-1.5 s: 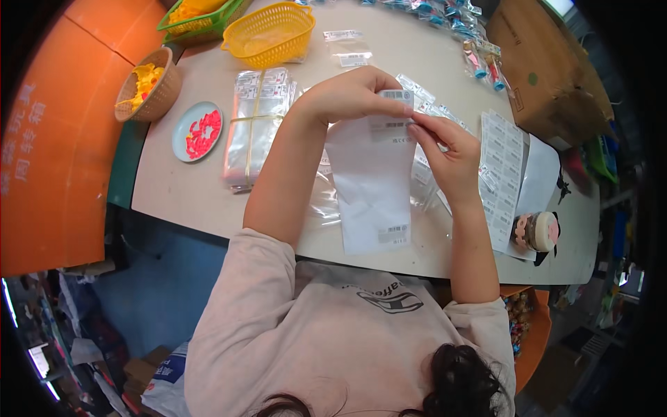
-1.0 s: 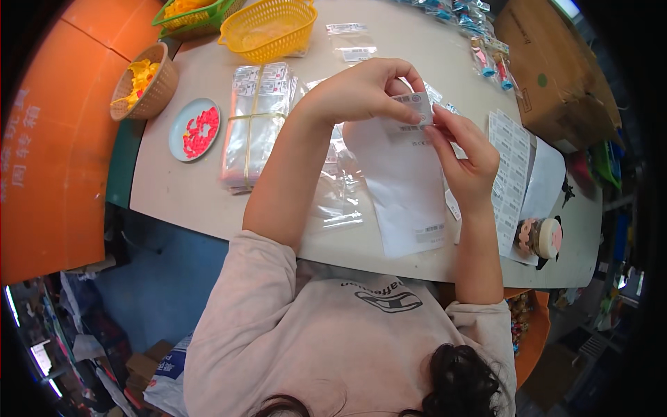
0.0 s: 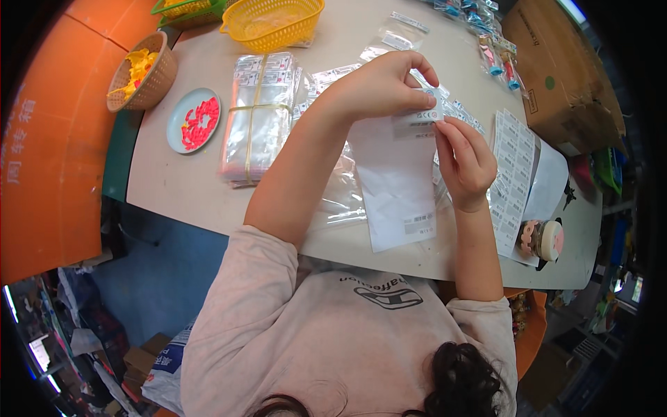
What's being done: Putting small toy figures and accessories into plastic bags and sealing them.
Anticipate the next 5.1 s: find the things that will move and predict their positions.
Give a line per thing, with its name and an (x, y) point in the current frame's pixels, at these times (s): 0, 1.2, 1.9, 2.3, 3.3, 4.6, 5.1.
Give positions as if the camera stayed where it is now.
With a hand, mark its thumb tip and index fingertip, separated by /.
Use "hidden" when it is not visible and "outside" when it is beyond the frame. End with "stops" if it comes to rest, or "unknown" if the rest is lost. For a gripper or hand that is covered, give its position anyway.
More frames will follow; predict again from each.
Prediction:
barcode sticker: (425, 111) (492, 48) (368, 21) (324, 24) (367, 5) (349, 42) outside
barcode sticker: (415, 129) (384, 102) stops
clear plastic bag with printed header: hidden hidden hidden (315, 109) (340, 85) (327, 75) (312, 33)
left hand: (433, 105)/(432, 86) (357, 66)/(352, 60) (330, 70)/(315, 58) (300, 95)/(251, 65) (365, 152)/(335, 111) (387, 146)/(357, 100) (379, 108)/(320, 62)
right hand: (439, 131)/(443, 122) (482, 88)/(501, 70) (360, 64)/(383, 33) (312, 82)/(332, 38) (359, 69)/(380, 21) (352, 66)/(364, 48) (343, 57)/(365, 8)

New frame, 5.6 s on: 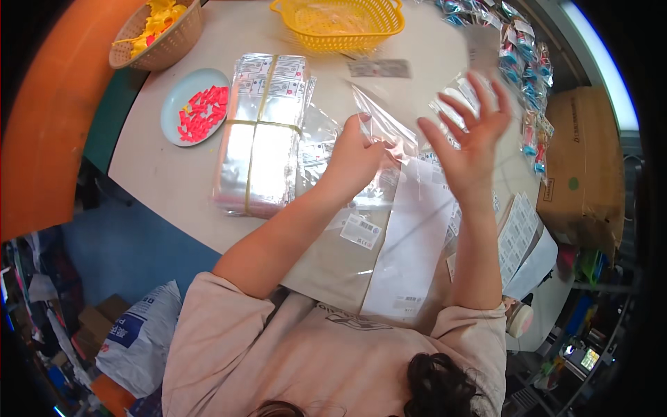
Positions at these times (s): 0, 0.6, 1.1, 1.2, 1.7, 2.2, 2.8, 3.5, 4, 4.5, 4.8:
barcode sticker: (483, 47) (416, 127) (397, 143) (395, 144) (395, 145) (395, 145) (394, 143) (399, 143) hidden hidden hidden
clear plastic bag with printed header: (384, 117) (397, 136) (397, 136) (397, 136) (397, 136) (397, 136) (397, 136) (397, 136) (392, 136) (405, 135) (430, 147)
left hand: (380, 144)/(369, 120) (380, 185)/(367, 126) stops
right hand: (423, 124)/(487, 80) (434, 121)/(429, 119) (415, 136)/(416, 138) (413, 135)/(414, 138) (413, 138)/(414, 141) (412, 139)/(414, 141) (406, 142)/(414, 138) (379, 184)/(377, 150) (394, 159)/(394, 127) (402, 167)/(398, 139) (414, 150)/(414, 138)

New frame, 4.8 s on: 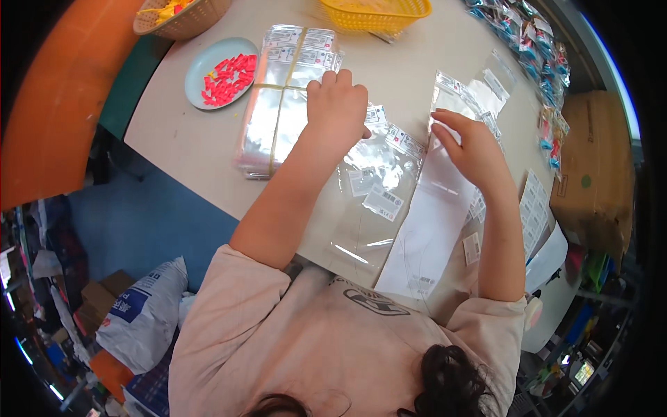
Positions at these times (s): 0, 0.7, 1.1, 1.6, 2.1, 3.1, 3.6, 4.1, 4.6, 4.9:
white label backing sheet: (429, 224) (429, 224) (429, 224) (429, 224) (429, 224) (429, 224) (430, 223) (444, 241) (419, 231) (415, 236)
barcode sticker: hidden hidden hidden hidden hidden hidden (473, 169) (502, 211) (479, 185) hidden
clear plastic bag with barcode label: (364, 180) (403, 130) (400, 120) (402, 45) (470, 115) (445, 114) (456, 88) stops
left hand: (364, 128)/(355, 105) (378, 79)/(362, 49) (358, 105)/(354, 95) (383, 72)/(378, 66) (423, 140)/(436, 137) (422, 136)/(414, 104) (435, 187)/(441, 162) (456, 188)/(450, 148) (454, 189)/(450, 188) (451, 198)/(443, 190)
right hand: (437, 129)/(436, 118) (434, 104)/(427, 107) (437, 116)/(453, 97) (415, 110)/(461, 60) (503, 120)/(451, 104) (433, 165)/(425, 160) (464, 203)/(479, 197) (471, 246)/(487, 216) (454, 206)/(469, 194) (452, 205)/(459, 196)

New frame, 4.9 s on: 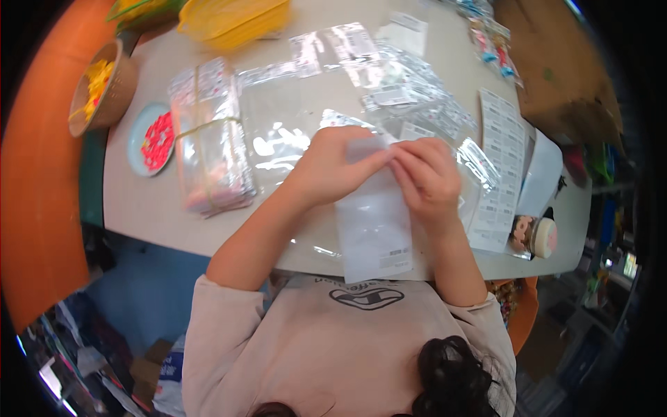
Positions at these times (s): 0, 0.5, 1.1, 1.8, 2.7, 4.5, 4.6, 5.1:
white label backing sheet: (373, 208) (383, 216) (374, 205) (376, 207) (385, 174) stops
barcode sticker: hidden hidden hidden hidden (523, 110) (383, 65) (379, 65) (308, 113)
clear plastic bag with barcode label: (323, 214) (323, 214) (323, 214) (323, 214) (333, 175) (327, 193) stops
left hand: (387, 157)/(379, 151) (376, 155)/(372, 157) (379, 152)/(373, 150) (383, 157)/(379, 124) (382, 181)/(388, 154) (306, 143)/(276, 96) (313, 139)/(279, 91) (301, 158)/(267, 93)
right hand: (396, 162)/(397, 150) (387, 166)/(388, 158) (396, 164)/(399, 153) (408, 158)/(406, 152) (532, 130)/(529, 124) (411, 64)/(403, 62) (407, 65)/(400, 63) (321, 98)/(323, 103)

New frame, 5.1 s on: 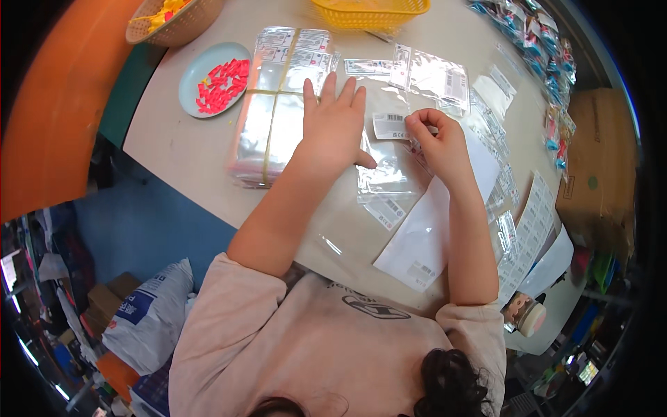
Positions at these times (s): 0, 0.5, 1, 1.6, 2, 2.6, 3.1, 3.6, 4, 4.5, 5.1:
white label backing sheet: (429, 219) (429, 219) (429, 219) (429, 219) (429, 219) (429, 219) (429, 219) (429, 219) (429, 219) (437, 235) (443, 219)
barcode sticker: (391, 126) (389, 127) (386, 127) (385, 126) (383, 126) (385, 127) (377, 125) (379, 121) (392, 128) stops
clear plastic bag with printed header: (379, 130) (377, 125) (377, 125) (377, 125) (377, 125) (377, 125) (377, 125) (377, 125) (377, 125) (381, 126) (411, 147)
left hand: (364, 165)/(359, 88) (368, 164)/(358, 88) (368, 163)/(357, 87) (368, 164)/(358, 87) (366, 164)/(357, 87) (368, 166)/(358, 86) (367, 163)/(358, 87) (366, 163)/(358, 87) (367, 164)/(357, 87) (363, 162)/(355, 82) (445, 196)/(431, 144)
right hand: (411, 120)/(408, 124) (406, 121)/(410, 125) (404, 120)/(408, 125) (402, 120)/(406, 124) (397, 123)/(409, 124) (406, 118)/(423, 105) (380, 141)/(382, 128) (377, 151)/(374, 138) (398, 145)/(393, 121) (450, 150)/(450, 143) (453, 218)/(470, 215)

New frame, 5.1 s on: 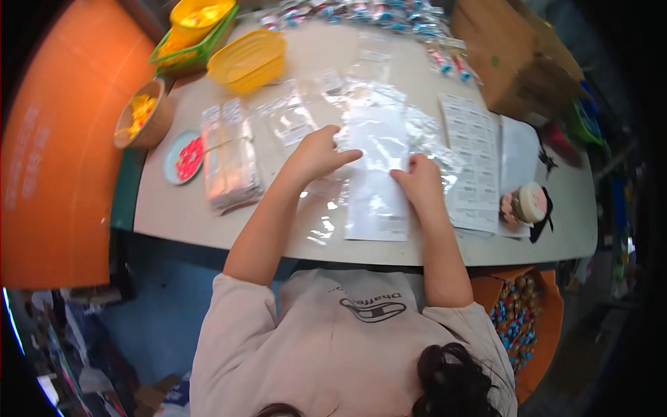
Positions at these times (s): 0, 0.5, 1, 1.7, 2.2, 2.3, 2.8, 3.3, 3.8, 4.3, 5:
white label backing sheet: (376, 175) (422, 158) (496, 151) (516, 161) stops
clear plastic bag with barcode label: (328, 198) (328, 198) (328, 198) (328, 198) (328, 186) (329, 189) (311, 182) (317, 170) (331, 166) (306, 189) (320, 189)
clear plastic bag with barcode label: (373, 57) (373, 57) (373, 57) (373, 57) (373, 57) (373, 57) (373, 57) (373, 57) (361, 45) (406, 67) (406, 96)
small jar with cream lid: (524, 204) (524, 204) (530, 210) (522, 196) stops
left hand: (356, 153)/(332, 130) (405, 117)/(404, 117) (483, 119)/(475, 113) (482, 140)/(475, 123) (328, 164)/(316, 157) (331, 159)/(320, 156) (328, 120)/(327, 114) (377, 198)/(359, 169) (365, 197)/(357, 162) (349, 176)/(332, 145) (348, 156)/(340, 123)
right hand: (392, 173)/(408, 164) (503, 180)/(505, 169) (516, 209)/(547, 198) (511, 193)/(539, 182) (535, 190)/(553, 186) (512, 174)/(523, 163) (402, 98)/(404, 89) (355, 50)/(368, 22) (360, 56)/(360, 44) (402, 80)/(404, 80) (380, 160)/(371, 147)

